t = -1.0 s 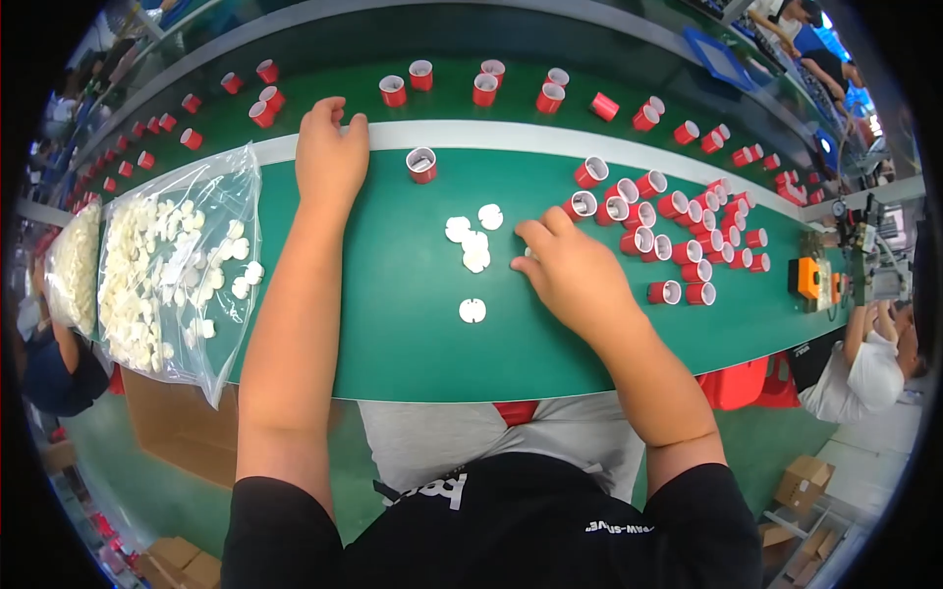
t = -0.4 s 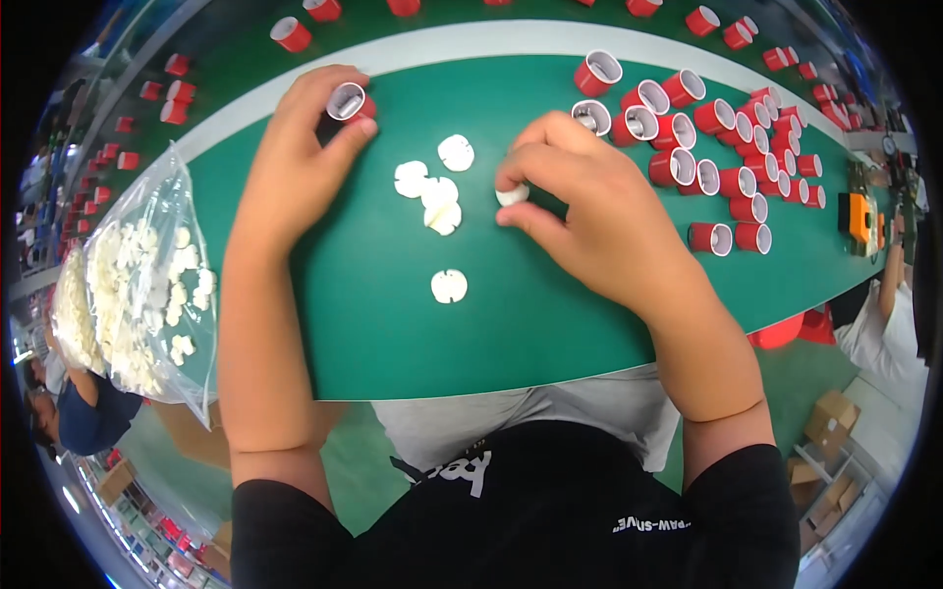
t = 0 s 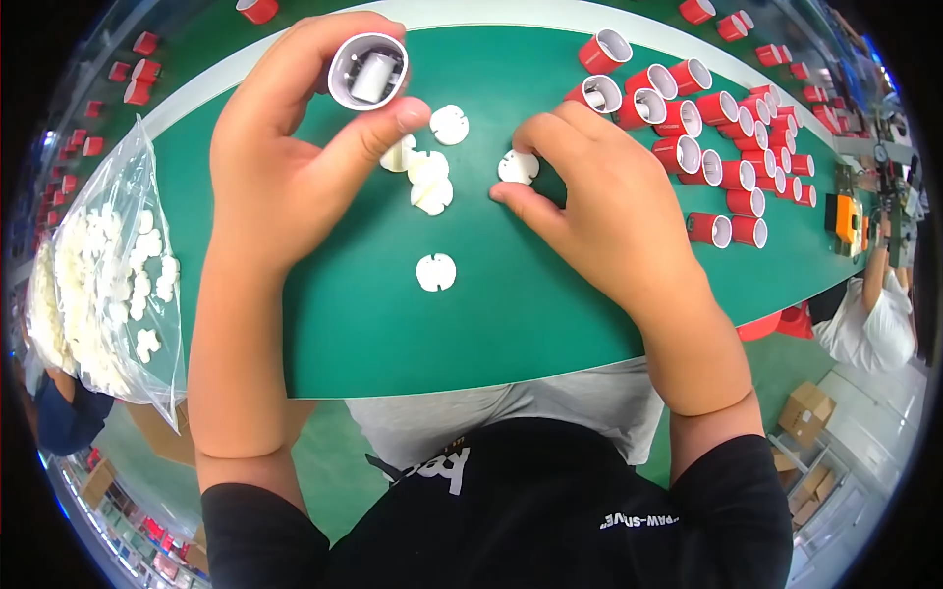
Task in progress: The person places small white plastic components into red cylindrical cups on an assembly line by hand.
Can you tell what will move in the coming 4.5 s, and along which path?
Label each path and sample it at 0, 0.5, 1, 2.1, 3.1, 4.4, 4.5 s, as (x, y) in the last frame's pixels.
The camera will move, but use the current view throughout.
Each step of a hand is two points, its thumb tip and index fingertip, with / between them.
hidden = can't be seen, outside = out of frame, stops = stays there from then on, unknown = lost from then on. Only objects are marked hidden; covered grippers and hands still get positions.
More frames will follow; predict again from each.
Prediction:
red cylindrical cup: (368, 72) (489, 195) (498, 201) (503, 196) (306, 29) (203, 14) (203, 14)
white plastic disc: (517, 168) (520, 195) (516, 200) hidden (306, 27) hidden hidden
red cylindrical cup: outside outside outside outside outside (370, 62) (371, 64)
white plastic disc: (432, 196) (432, 196) (432, 196) (432, 196) (432, 196) (482, 181) (480, 175)
left hand: (404, 104)/(383, 31) (513, 238)/(505, 137) (510, 234)/(510, 142) (478, 207)/(503, 139) (329, 44)/(300, 11) (407, 97)/(363, 34) (406, 103)/(366, 35)
right hand: (521, 190)/(537, 153) (502, 259)/(550, 185) (499, 286)/(533, 193) (490, 270)/(522, 194) (465, 237)/(459, 165) (502, 203)/(500, 183) (506, 205)/(503, 183)

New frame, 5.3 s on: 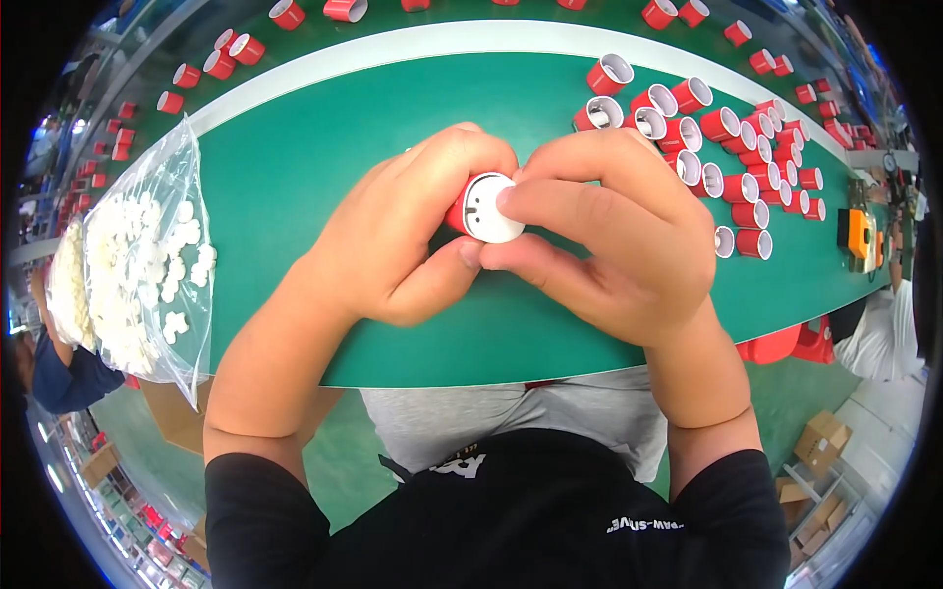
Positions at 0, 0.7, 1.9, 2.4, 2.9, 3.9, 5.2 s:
red cylindrical cup: (480, 208) (480, 222) (485, 241) (476, 224) (488, 214) (335, 39) outside
white plastic disc: (494, 208) (487, 222) (488, 244) (480, 230) (488, 217) (349, 28) hidden
red cylindrical cup: hidden hidden hidden hidden hidden outside (334, 17)
white plastic disc: (469, 138) (469, 138) (469, 138) (469, 138) (469, 138) (469, 138) (497, 179)
left hand: (484, 255)/(512, 170) (484, 275)/(512, 192) (481, 277)/(514, 212) (480, 261)/(511, 196) (487, 252)/(505, 197) (372, 56)/(336, 27) (338, 23)/outside
right hand: (500, 253)/(516, 200) (495, 275)/(495, 250) (502, 310)/(506, 242) (482, 280)/(486, 208) (493, 298)/(496, 228) (510, 214)/(495, 175) (496, 186)/(486, 157)

